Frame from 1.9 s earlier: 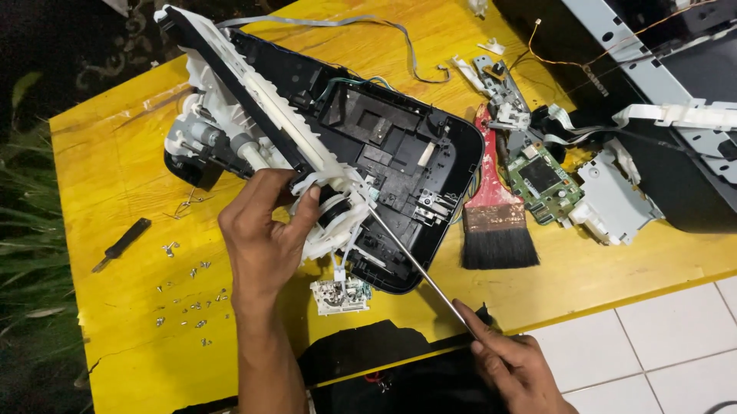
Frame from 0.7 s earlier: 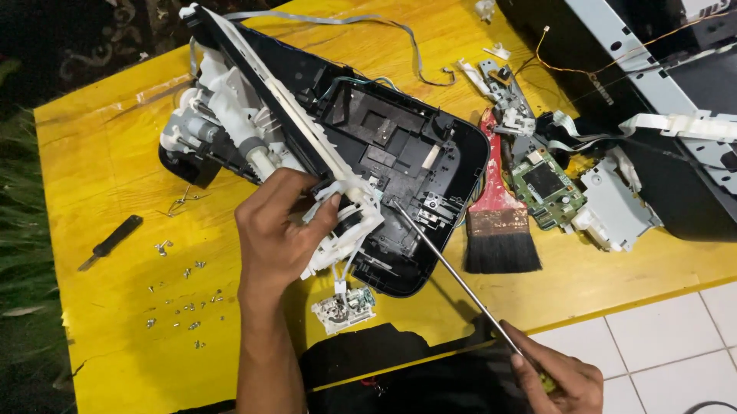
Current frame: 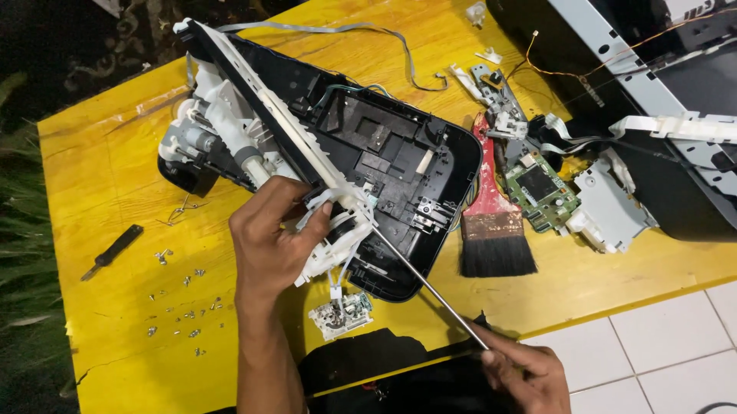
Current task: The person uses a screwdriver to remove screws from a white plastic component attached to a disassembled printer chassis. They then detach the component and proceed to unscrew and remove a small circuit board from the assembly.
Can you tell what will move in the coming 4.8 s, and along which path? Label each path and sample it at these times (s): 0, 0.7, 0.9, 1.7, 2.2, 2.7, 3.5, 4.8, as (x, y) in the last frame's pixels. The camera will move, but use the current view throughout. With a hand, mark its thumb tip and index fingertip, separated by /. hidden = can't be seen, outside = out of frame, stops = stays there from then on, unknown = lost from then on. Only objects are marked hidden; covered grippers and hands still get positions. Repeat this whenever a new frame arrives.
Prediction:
long screwdriver with yellow handle: (453, 312) (452, 313) (451, 314) (447, 315) (460, 307) (462, 308) (462, 319) (455, 328)
small circuit board on white plastic mount: (341, 314) (341, 315) (341, 314) (341, 315) (342, 315) (341, 312) (358, 306) (358, 306)
left hand: (328, 200)/(312, 202) (328, 202)/(313, 207) (329, 201)/(315, 204) (336, 203)/(324, 193) (336, 196)/(325, 195) (349, 190)/(319, 193) (361, 230)/(325, 180) (349, 230)/(324, 185)
right hand: (484, 355)/(471, 321) (485, 349)/(456, 323) (475, 351)/(455, 318) (464, 350)/(455, 352) (472, 332)/(485, 345) (460, 326)/(465, 322) (383, 232)/(378, 243) (377, 239)/(373, 249)

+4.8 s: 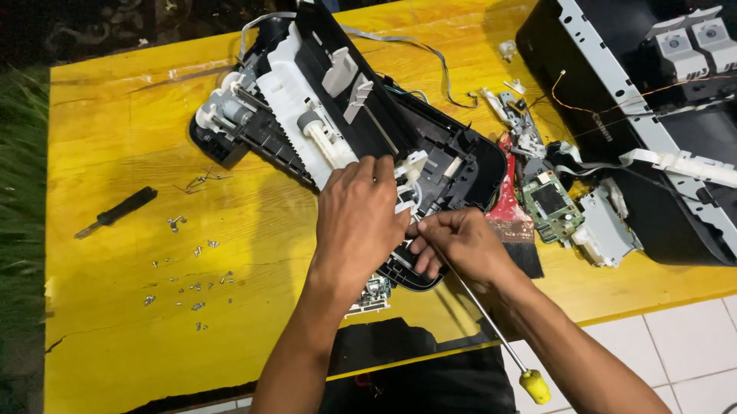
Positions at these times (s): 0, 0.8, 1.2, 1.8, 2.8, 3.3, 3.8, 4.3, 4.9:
long screwdriver with yellow handle: (484, 313) (470, 306) (452, 312) (488, 318) (497, 309) (504, 310) (500, 307) (489, 308) (481, 305)
white and black paper feed roller assembly: (341, 120) (336, 115) (341, 115) (353, 139) (365, 134) (364, 132) (368, 137) (375, 138) (364, 134)
left hand: (401, 210)/(386, 164) (402, 210)/(385, 165) (403, 210)/(388, 163) (409, 280)/(405, 273) (402, 216)/(374, 200) (394, 228)/(381, 208) (386, 220)/(373, 198) (401, 219)/(375, 197) (406, 201)/(379, 181)
right hand: (418, 225)/(409, 235) (415, 226)/(405, 233) (403, 236)/(409, 237) (414, 239)/(421, 248) (420, 235)/(425, 251) (433, 239)/(434, 254) (432, 238)/(417, 222) (416, 233)/(419, 235) (422, 231)/(412, 226)

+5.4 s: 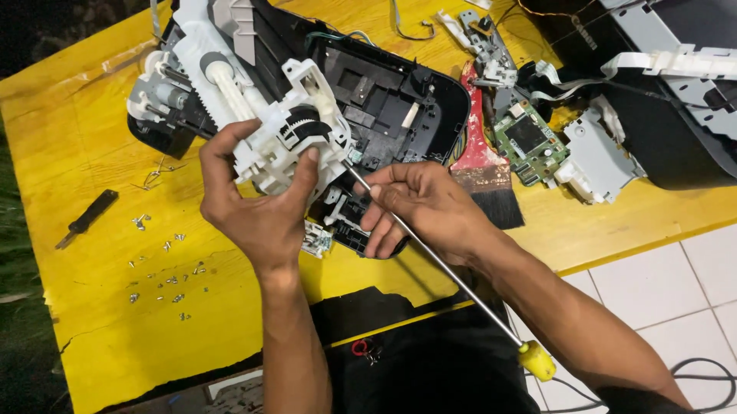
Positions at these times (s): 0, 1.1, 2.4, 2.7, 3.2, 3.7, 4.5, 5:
long screwdriver with yellow handle: (450, 274) (448, 270) (412, 291) (419, 295) (427, 291) (422, 278) (431, 259) (438, 298)
white and black paper feed roller assembly: (256, 86) (251, 85) (239, 99) (240, 96) (240, 93) (236, 92) (219, 96) (217, 97)
small circuit board on white plastic mount: (316, 238) (312, 216) hidden hidden hidden hidden hidden (307, 238)
left hand: (305, 140)/(253, 128) (300, 145)/(245, 131) (302, 197)/(236, 179) (306, 195)/(240, 177) (310, 193)/(246, 177) (310, 191)/(245, 179) (290, 184)/(222, 168) (281, 184)/(210, 163)
right hand: (366, 191)/(356, 195) (355, 180)/(357, 180) (353, 213)/(345, 207) (352, 211)/(337, 207) (357, 197)/(353, 204) (361, 212)/(380, 193) (418, 204)/(384, 202) (368, 211)/(365, 224)

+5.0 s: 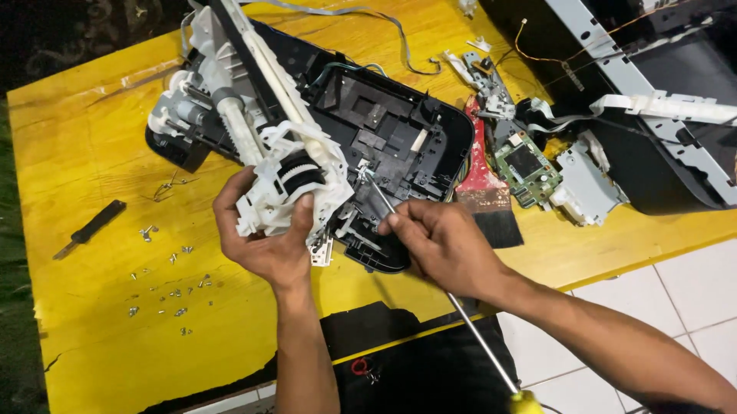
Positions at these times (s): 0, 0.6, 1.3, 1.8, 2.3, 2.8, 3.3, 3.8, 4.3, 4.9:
long screwdriver with yellow handle: (456, 304) (442, 310) (452, 293) (447, 295) (444, 297) (442, 297) (448, 294) (451, 296) (461, 319) (422, 331)
white and black paper feed roller assembly: (258, 113) (260, 109) (257, 110) (254, 111) (256, 113) (257, 113) (258, 111) (260, 110) (282, 113) (259, 133)
small circuit board on white plastic mount: (321, 250) (323, 248) hidden hidden hidden hidden hidden hidden hidden (272, 245)
left hand: (314, 192)/(248, 172) (316, 204)/(251, 182) (325, 206)/(267, 187) (330, 205)/(277, 188) (334, 206)/(280, 189) (331, 209)/(280, 190) (332, 208)/(279, 188) (333, 207)/(280, 189) (347, 190)/(316, 164) (284, 276)/(290, 247)
right hand: (390, 221)/(385, 234) (363, 227)/(355, 247) (381, 224)/(370, 233) (385, 221)/(370, 231) (385, 221)/(370, 226) (385, 221)/(368, 224) (380, 225)/(370, 218) (391, 234)/(384, 229) (411, 265)/(404, 258) (379, 292)/(377, 281)

